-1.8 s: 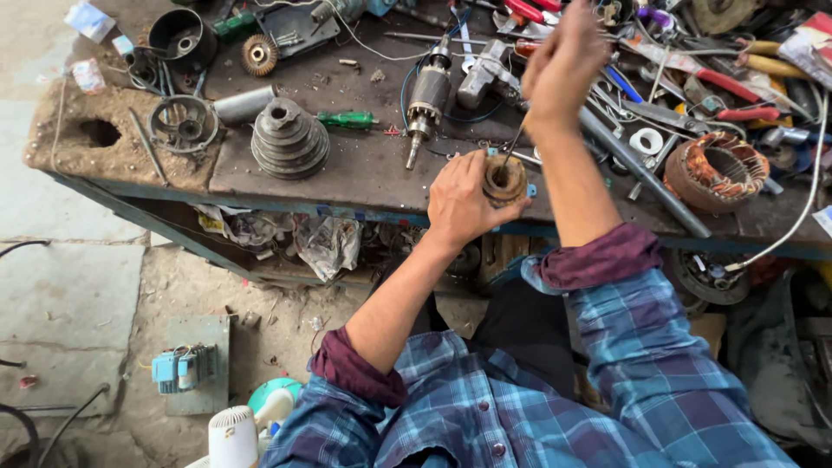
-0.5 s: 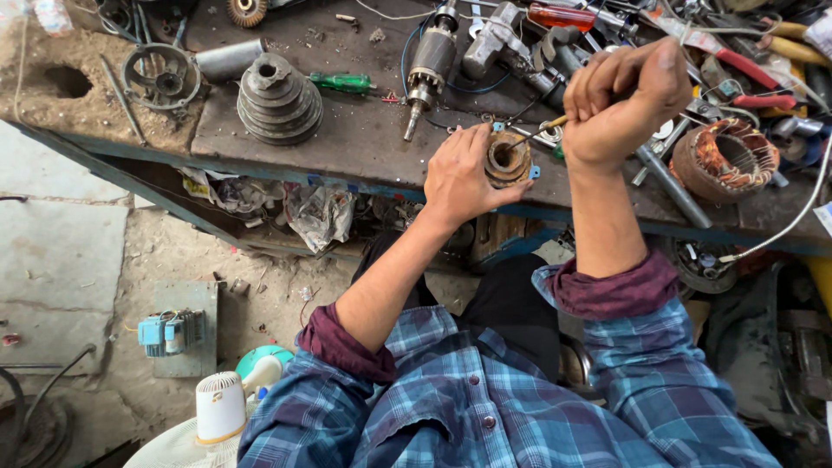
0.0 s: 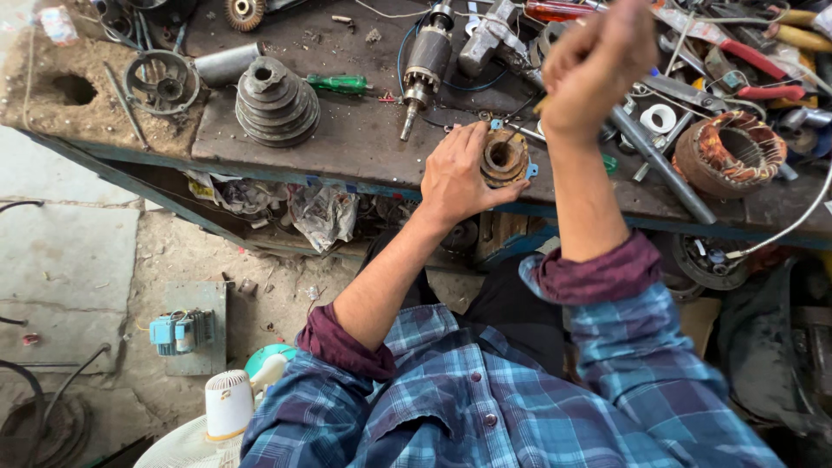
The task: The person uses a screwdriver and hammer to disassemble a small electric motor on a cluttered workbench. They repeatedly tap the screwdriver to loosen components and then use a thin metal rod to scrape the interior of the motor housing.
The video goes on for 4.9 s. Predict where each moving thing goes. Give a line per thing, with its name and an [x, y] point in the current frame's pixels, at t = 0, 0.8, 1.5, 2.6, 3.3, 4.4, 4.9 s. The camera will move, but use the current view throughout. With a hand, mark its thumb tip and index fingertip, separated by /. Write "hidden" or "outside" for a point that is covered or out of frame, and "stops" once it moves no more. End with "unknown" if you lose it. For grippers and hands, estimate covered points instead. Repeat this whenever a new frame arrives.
thin screwdriver with dark handle and brass collar: [546, 101] [545, 117] [545, 135] [582, 163] [526, 90] [553, 102] [566, 118]
left hand: [523, 184]/[483, 121] [521, 189]/[485, 125] [516, 192]/[461, 138] [503, 206]/[491, 128] stops
right hand: [634, 12]/[584, 51] [619, 34]/[587, 72] [570, 102]/[562, 109] [716, 142]/[657, 172] [545, 1]/[553, 57] [634, 33]/[591, 96] [674, 62]/[617, 108]

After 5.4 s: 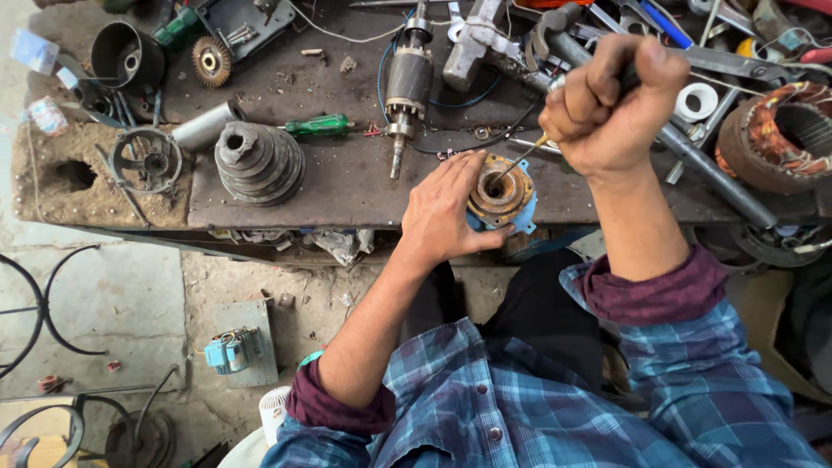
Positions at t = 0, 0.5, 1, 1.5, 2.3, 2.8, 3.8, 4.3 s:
thin screwdriver with dark handle and brass collar: [549, 134] [477, 125] [479, 140] [539, 134] [539, 143] [538, 137] [479, 126] [514, 136]
right hand: [659, 33]/[607, 101] [465, 24]/[492, 81] [462, 55]/[489, 106] [654, 39]/[602, 98] [661, 60]/[605, 112] [635, 27]/[590, 96] [457, 37]/[480, 87] [548, 30]/[538, 86]

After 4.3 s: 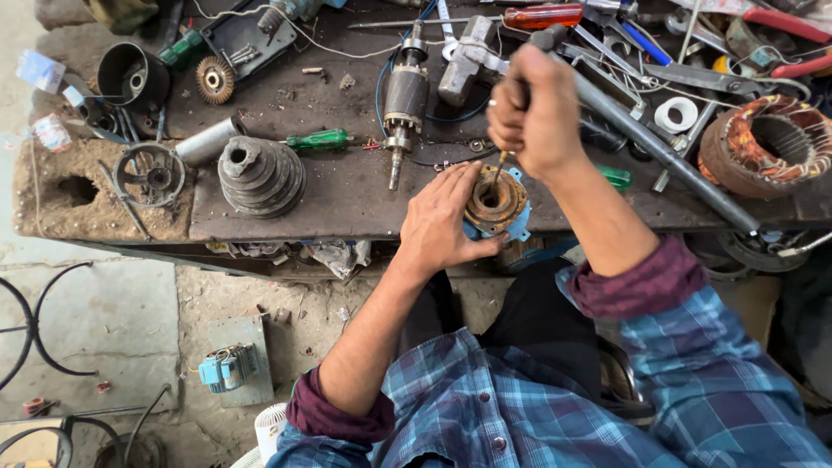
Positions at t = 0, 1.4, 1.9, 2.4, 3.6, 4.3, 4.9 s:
thin screwdriver with dark handle and brass collar: [506, 149] [606, 218] [580, 190] [567, 176] [574, 191] [570, 174] [506, 148]
left hand: [500, 238]/[478, 160] [488, 251]/[499, 166] [512, 240]/[479, 177] stops
right hand: [533, 54]/[527, 104] [748, 221]/[663, 227] [713, 156]/[642, 181] [695, 128]/[626, 164] [712, 164]/[638, 178] [697, 124]/[634, 158] [561, 26]/[537, 92]

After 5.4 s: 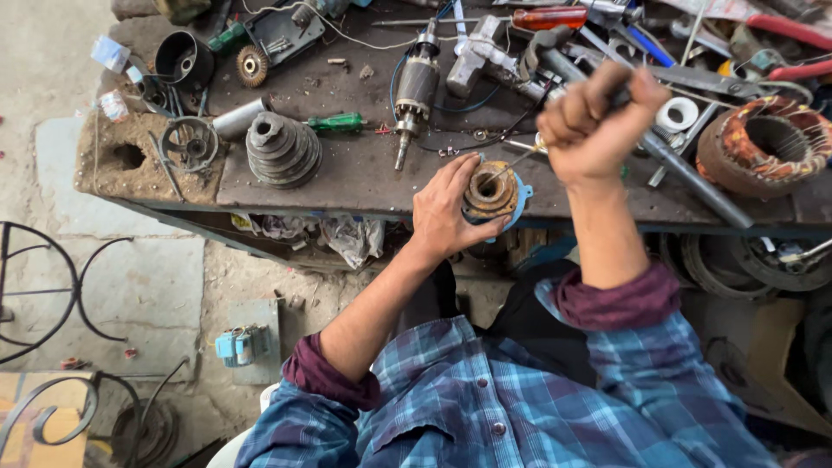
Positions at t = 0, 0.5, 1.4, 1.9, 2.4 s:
thin screwdriver with dark handle and brass collar: [543, 143] [492, 121] [478, 125] [530, 138] [480, 124]
right hand: [642, 67]/[596, 119] [520, 17]/[513, 72] [494, 26]/[501, 87] [637, 58]/[585, 105] [495, 20]/[494, 81]

